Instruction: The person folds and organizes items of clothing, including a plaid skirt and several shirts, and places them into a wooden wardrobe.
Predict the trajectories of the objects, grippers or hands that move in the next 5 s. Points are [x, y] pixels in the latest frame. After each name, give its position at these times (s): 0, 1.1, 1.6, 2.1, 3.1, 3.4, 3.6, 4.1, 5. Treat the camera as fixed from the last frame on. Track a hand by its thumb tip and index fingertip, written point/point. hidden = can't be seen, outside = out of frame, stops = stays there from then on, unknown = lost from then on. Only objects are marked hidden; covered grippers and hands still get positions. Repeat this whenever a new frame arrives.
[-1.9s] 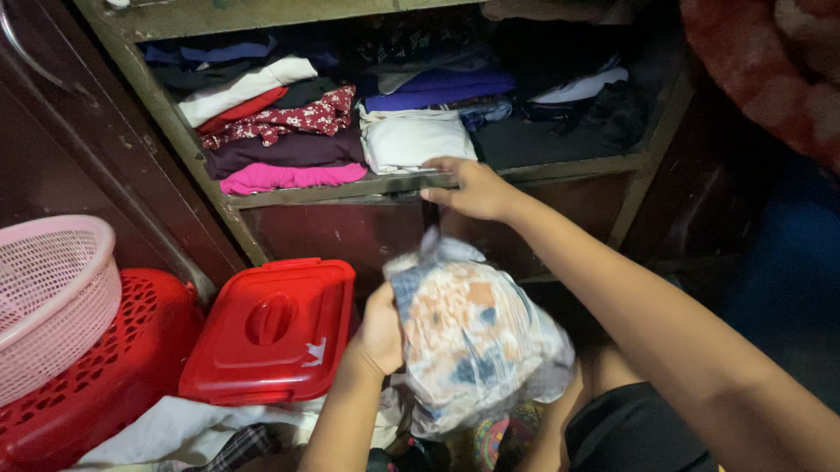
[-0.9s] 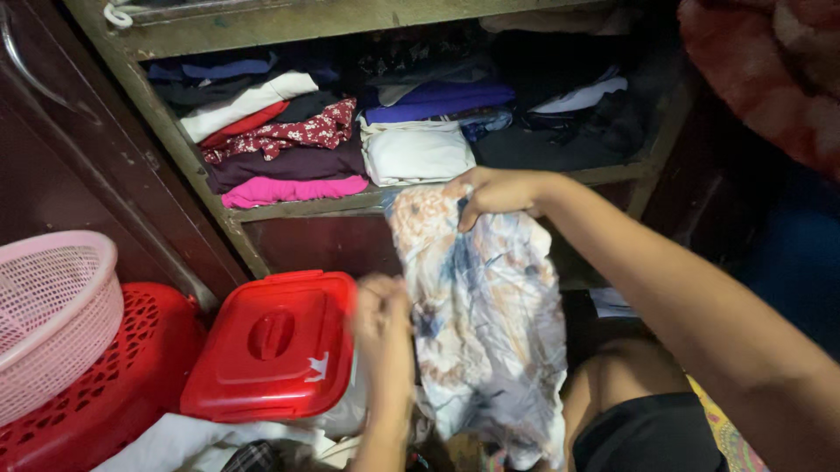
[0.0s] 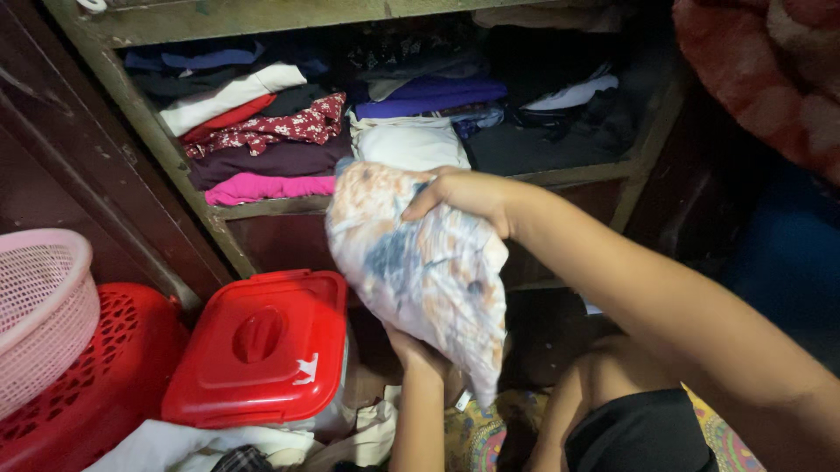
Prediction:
white floral garment with blue and peach print: [423, 262] [440, 250] [447, 289] [468, 295] [416, 97] [396, 127] [401, 125] [414, 147] [407, 141]
left hand: [378, 301]/[420, 276] [421, 321]/[437, 303] [382, 281]/[417, 252] [422, 284]/[459, 276] [387, 101]/[357, 52] [352, 127]/[334, 111] [355, 102]/[332, 66] [407, 122]/[399, 106] [399, 133]/[380, 97]
right hand: [411, 217]/[385, 199] [439, 204]/[418, 189] [442, 264]/[407, 265] [446, 226]/[459, 197] [454, 87]/[435, 87] [432, 114]/[453, 107] [428, 113]/[459, 94] [417, 115]/[412, 111] [412, 117]/[412, 103]

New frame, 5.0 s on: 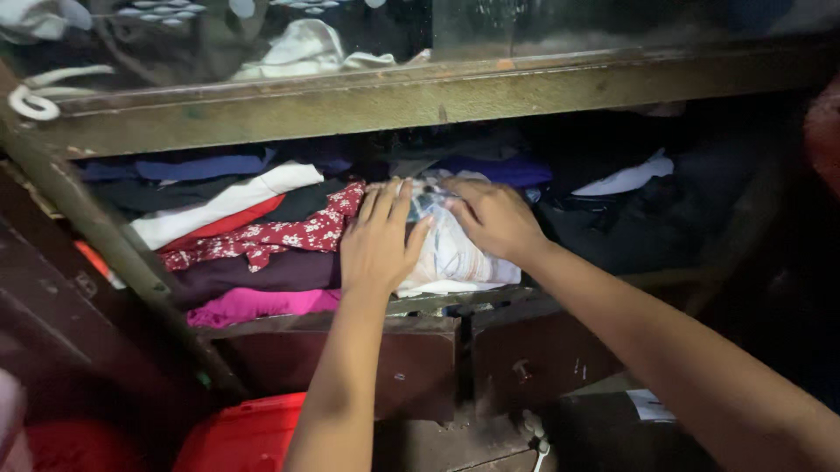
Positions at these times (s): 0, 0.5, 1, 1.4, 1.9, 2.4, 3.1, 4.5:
white floral garment with blue and peach print: [442, 236] [428, 225] [438, 233] [434, 234] [440, 238] stops
left hand: [433, 227]/[408, 183] [409, 260]/[413, 209] [429, 205]/[402, 166] [427, 217]/[414, 194] [424, 239]/[412, 200] [423, 259]/[399, 211] outside outside
right hand: [448, 206]/[444, 186] [482, 263]/[451, 202] [451, 212]/[446, 158] [441, 217]/[437, 196] [445, 223]/[446, 183] [452, 256]/[461, 204] [242, 437]/[246, 362] outside

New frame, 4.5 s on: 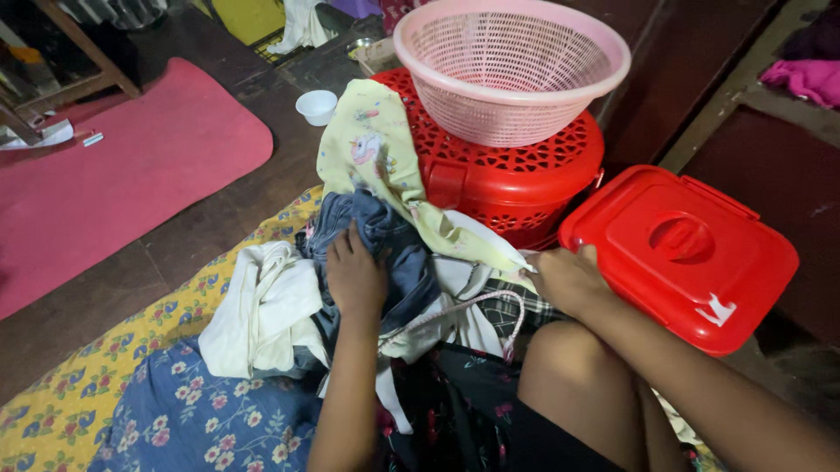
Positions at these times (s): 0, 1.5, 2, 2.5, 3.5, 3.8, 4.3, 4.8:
black and white plaid garment: [514, 307] [512, 203] [614, 135] [793, 158] outside outside outside outside
grey-white garment with dark trim: [444, 315] [444, 315] [444, 315] [420, 271] outside outside stops
left hand: [386, 252]/[351, 221] [510, 164]/[518, 146] [575, 222]/[548, 130] [464, 276]/[453, 268] outside outside outside outside
right hand: [526, 274]/[524, 261] [553, 270]/[530, 238] [648, 157]/[630, 169] outside outside outside outside outside

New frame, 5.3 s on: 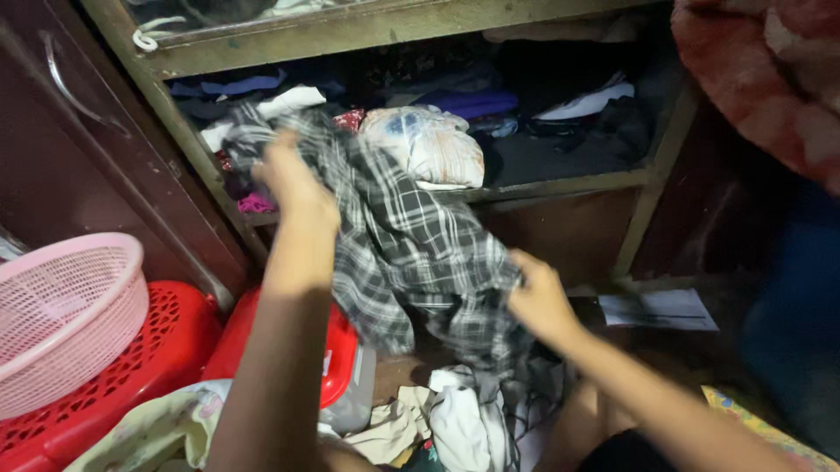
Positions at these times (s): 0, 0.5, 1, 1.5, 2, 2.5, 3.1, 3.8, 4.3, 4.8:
black and white plaid garment: [400, 243] [484, 297] [423, 283] [428, 291] [440, 244] [419, 184] [376, 199] [396, 238] [420, 263] [368, 242]
left hand: [297, 140]/[277, 156] [419, 277]/[419, 263] [296, 202]/[312, 203] [412, 189]/[397, 170] [360, 120]/[346, 123] [257, 118]/[264, 116] [260, 85]/[299, 92] [216, 181]/[243, 183] [387, 269]/[373, 251] [268, 147]/[304, 137]
right hand: [499, 286]/[489, 263] [509, 224]/[512, 204] [511, 191]/[520, 193] [420, 179]/[412, 186] [388, 308]/[405, 312] [500, 232]/[499, 227] [453, 249]/[452, 205] [416, 212]/[421, 196] [415, 164]/[409, 163] [425, 204]/[413, 204]

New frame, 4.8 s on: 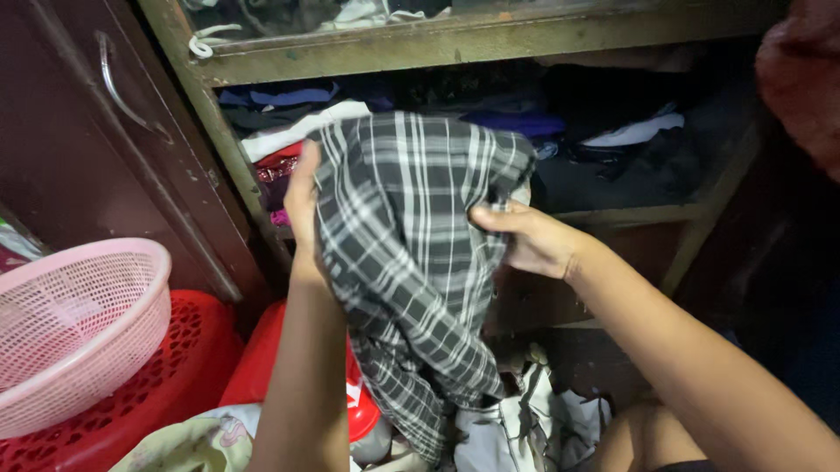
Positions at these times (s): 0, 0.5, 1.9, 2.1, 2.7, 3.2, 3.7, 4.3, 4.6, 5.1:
black and white plaid garment: [413, 256] [468, 235] [477, 263] [471, 258] [507, 317] [453, 311] [459, 319] [465, 286] [482, 300] [513, 332]
left hand: [315, 150]/[353, 140] [356, 185]/[375, 160] [411, 124]/[419, 132] [361, 147]/[375, 168] [419, 264]/[453, 267] [435, 268]/[466, 273] [395, 236]/[424, 238] [332, 223]/[355, 214] [362, 231]/[369, 219] [413, 284]/[374, 269]
right hand: [480, 219]/[458, 215] [531, 145]/[477, 163] [555, 106]/[527, 129] [580, 111]/[580, 140] [505, 159]/[478, 172] [410, 253]/[425, 273] [502, 221]/[497, 235] [555, 148]/[547, 171] [556, 164]/[533, 186] [520, 188]/[515, 214]

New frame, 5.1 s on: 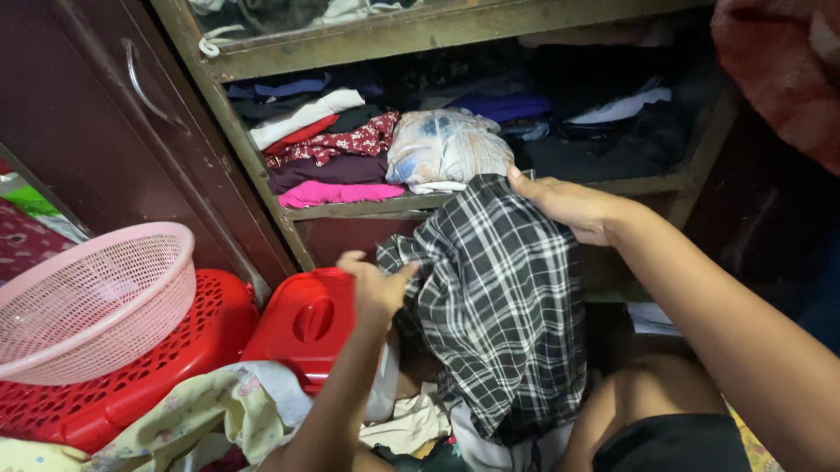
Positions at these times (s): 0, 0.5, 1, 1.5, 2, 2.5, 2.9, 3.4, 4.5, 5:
black and white plaid garment: [505, 302] [489, 296] [455, 274] [453, 217] [459, 224] [465, 271] [467, 281] [492, 251] [457, 256] [426, 273]
left hand: [417, 263]/[382, 250] [386, 227]/[431, 234] [345, 195]/[366, 195] [354, 134]/[250, 37] [342, 113]/[343, 83] [421, 135]/[414, 113] [340, 158]/[376, 147] [429, 214]/[446, 213] [454, 222]/[473, 226] [401, 256]/[427, 248]
right hand: [508, 168]/[508, 195] [505, 155]/[497, 186] [522, 156]/[518, 159] [553, 102]/[575, 46] [562, 121]/[564, 67] [505, 177]/[503, 145] [464, 202]/[458, 173] [485, 136]/[497, 118] [474, 238]/[425, 220] [492, 289]/[495, 248]

